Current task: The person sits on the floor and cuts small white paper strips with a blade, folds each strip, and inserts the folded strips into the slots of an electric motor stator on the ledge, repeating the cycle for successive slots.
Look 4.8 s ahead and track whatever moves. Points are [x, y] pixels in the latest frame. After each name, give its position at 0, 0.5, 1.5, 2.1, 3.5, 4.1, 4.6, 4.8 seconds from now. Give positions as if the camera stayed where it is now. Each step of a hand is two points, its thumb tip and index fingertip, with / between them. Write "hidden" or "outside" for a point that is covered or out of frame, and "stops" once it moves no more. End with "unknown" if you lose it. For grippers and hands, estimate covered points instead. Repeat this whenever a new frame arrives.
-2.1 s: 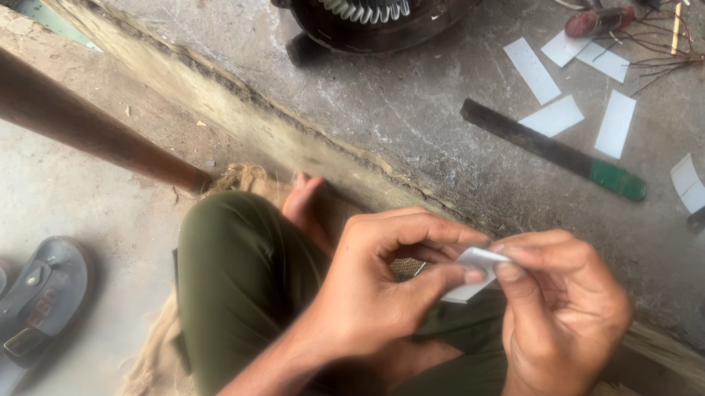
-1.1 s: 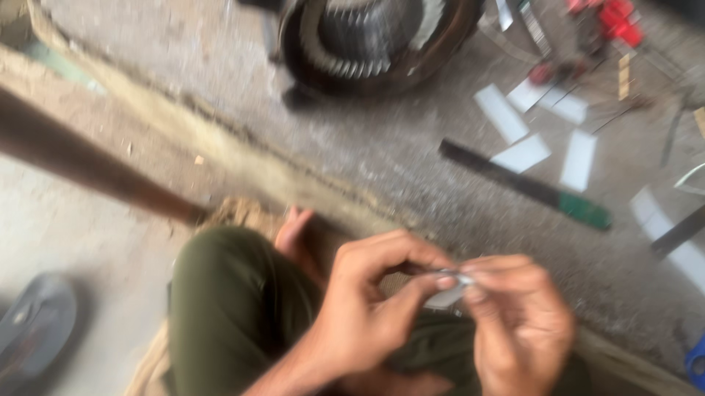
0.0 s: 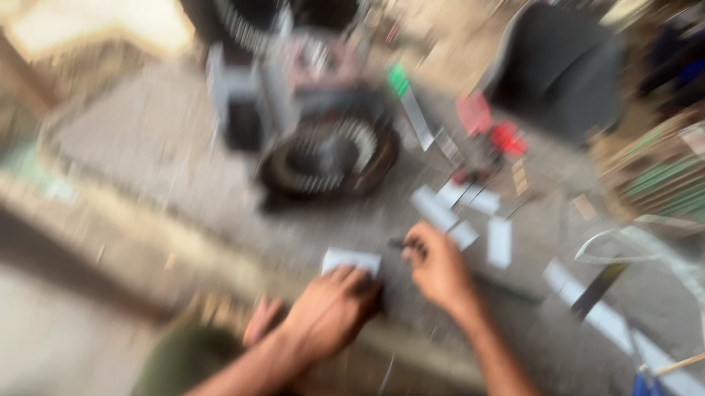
dark blade with green taped handle: [468, 274] [442, 278] [433, 259] [453, 284] [491, 299] [452, 242] [441, 224] [437, 225]
white paper strip: [351, 264] [361, 264] [363, 262] [358, 253] [362, 249] [362, 245] stops
left hand: [371, 314]/[375, 305] [355, 313]/[386, 275] [365, 308]/[389, 272] [357, 303]/[377, 261] [413, 316]/[386, 250] [395, 340]/[386, 250] [386, 333]/[391, 253] [389, 334]/[392, 251]
right hand: [404, 251]/[410, 242] [395, 271]/[393, 265] [396, 252]/[392, 242] [412, 279]/[404, 262] [432, 275]/[431, 265] [407, 236]/[396, 225] stops

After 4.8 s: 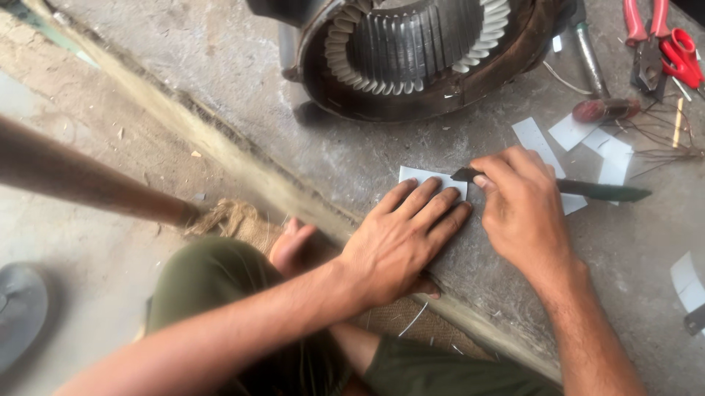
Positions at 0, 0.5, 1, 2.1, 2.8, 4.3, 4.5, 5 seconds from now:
dark blade with green taped handle: [553, 185] [551, 186] [551, 200] [571, 211] [569, 211] [557, 212] [557, 217] [565, 240]
left hand: [435, 296]/[466, 201] [434, 297]/[469, 199] [435, 296]/[472, 205] [425, 295]/[476, 210] [424, 293]/[476, 207] [414, 261]/[477, 199] [411, 260]/[467, 205] [415, 268]/[465, 203]
right hand: [493, 182]/[476, 166] [489, 177]/[479, 169] [492, 195]/[487, 187] [516, 179]/[513, 167] [502, 177]/[501, 160] [493, 180]/[490, 171] [500, 194]/[494, 190] [500, 205]/[496, 198]

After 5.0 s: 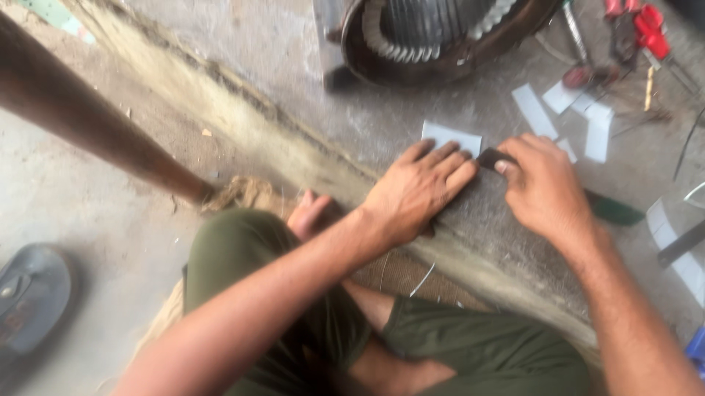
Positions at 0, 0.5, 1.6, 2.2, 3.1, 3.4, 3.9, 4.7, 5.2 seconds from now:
dark blade with green taped handle: [562, 189] [556, 171] [542, 167] stops
white paper strip: [452, 139] [451, 140] [440, 170] [480, 125] [470, 78] [474, 81] [481, 79] [469, 79] [489, 77]
left hand: [426, 228]/[473, 162] [427, 229]/[478, 160] [397, 225]/[413, 197] [397, 145]/[408, 116] [411, 157]/[422, 144] [415, 176]/[428, 156] [420, 188]/[425, 156] [425, 218]/[425, 141] [425, 216]/[426, 150]
right hand: [503, 164]/[498, 158] [495, 137]/[497, 127] [424, 177]/[437, 151] [461, 116]/[478, 105] [461, 66]/[471, 61] [468, 65]/[472, 62] [476, 58]/[474, 54] [447, 76]/[467, 53] [475, 60]/[481, 54]

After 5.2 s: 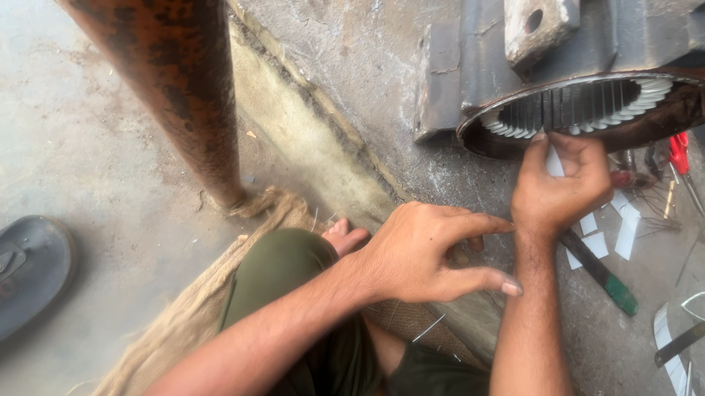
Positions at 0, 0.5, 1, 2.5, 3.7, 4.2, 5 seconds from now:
white paper strip: [553, 161] [556, 159] [549, 162] [540, 139] hidden hidden hidden
left hand: [506, 299]/[503, 226] [505, 293]/[498, 233] [502, 286]/[498, 238] [495, 287]/[490, 243] [488, 286]/[483, 247] [480, 249]/[477, 224] [518, 125]/[532, 80]
right hand: [543, 141]/[552, 139] [533, 135]/[550, 130] [540, 160]/[545, 161] [536, 153]/[538, 156] [501, 181]/[528, 148] [536, 161]/[539, 148] [515, 137]/[524, 130]

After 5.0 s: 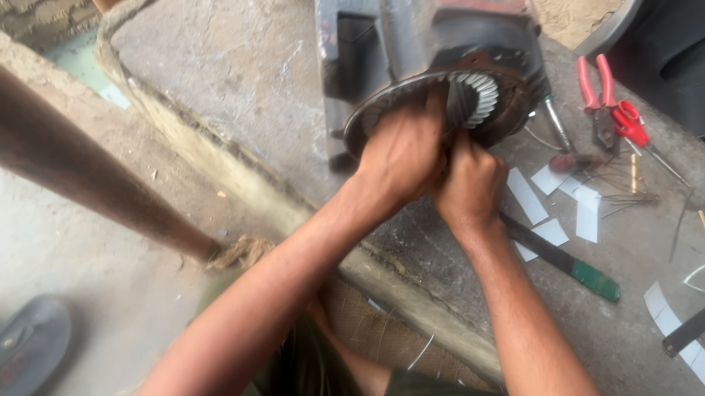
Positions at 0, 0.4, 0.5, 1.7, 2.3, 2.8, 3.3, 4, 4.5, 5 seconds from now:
white paper strip: [527, 196] [527, 196] [527, 196] [527, 196] [527, 196] [527, 196] [518, 189] [440, 299] [435, 317] [452, 353]
left hand: [434, 137]/[433, 96] [439, 123]/[434, 104] [438, 118]/[434, 102] [465, 86]/[465, 83] [403, 236]/[422, 201] [404, 233]/[411, 210] [416, 253]/[424, 226] [422, 279]/[426, 264] [412, 287]/[424, 266] [447, 307]/[456, 297]
right hand: [442, 147]/[447, 140] [437, 153]/[450, 137] [437, 154]/[450, 137] [445, 138]/[454, 138] [462, 161]/[463, 152] [576, 201]/[578, 197] [532, 212]/[542, 209] [442, 311]/[458, 292] [430, 302]/[439, 285] [460, 314]/[460, 307]

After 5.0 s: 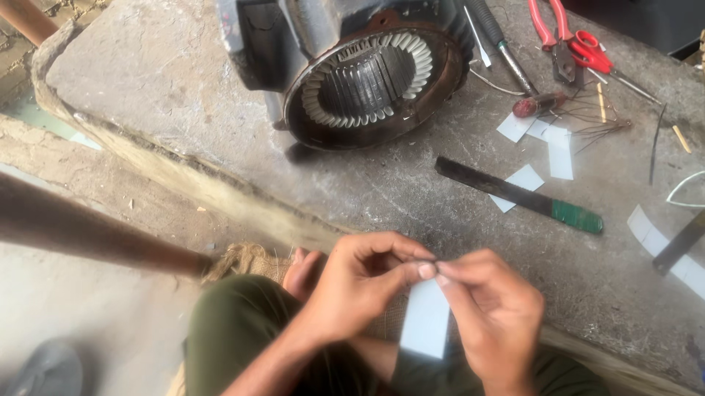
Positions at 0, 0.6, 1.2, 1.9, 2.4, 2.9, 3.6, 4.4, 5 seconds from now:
white paper strip: [425, 316] [456, 339] [464, 344] [463, 329] [456, 326] [456, 330] [461, 322] [440, 305] [430, 338]
left hand: [427, 273]/[433, 261] [456, 305]/[474, 287] [467, 307]/[477, 289] [472, 308]/[481, 279] [449, 296]/[461, 283] [455, 300]/[466, 290] [458, 297]/[469, 287] [424, 289]/[426, 273] [431, 311]/[435, 294]
right hand: [444, 277]/[442, 270] [485, 302]/[491, 290] [501, 292]/[504, 287] [511, 290]/[522, 286] [490, 298]/[505, 284] [495, 300]/[507, 288] [496, 304]/[508, 286] [442, 322]/[453, 293] [444, 320]/[452, 295]

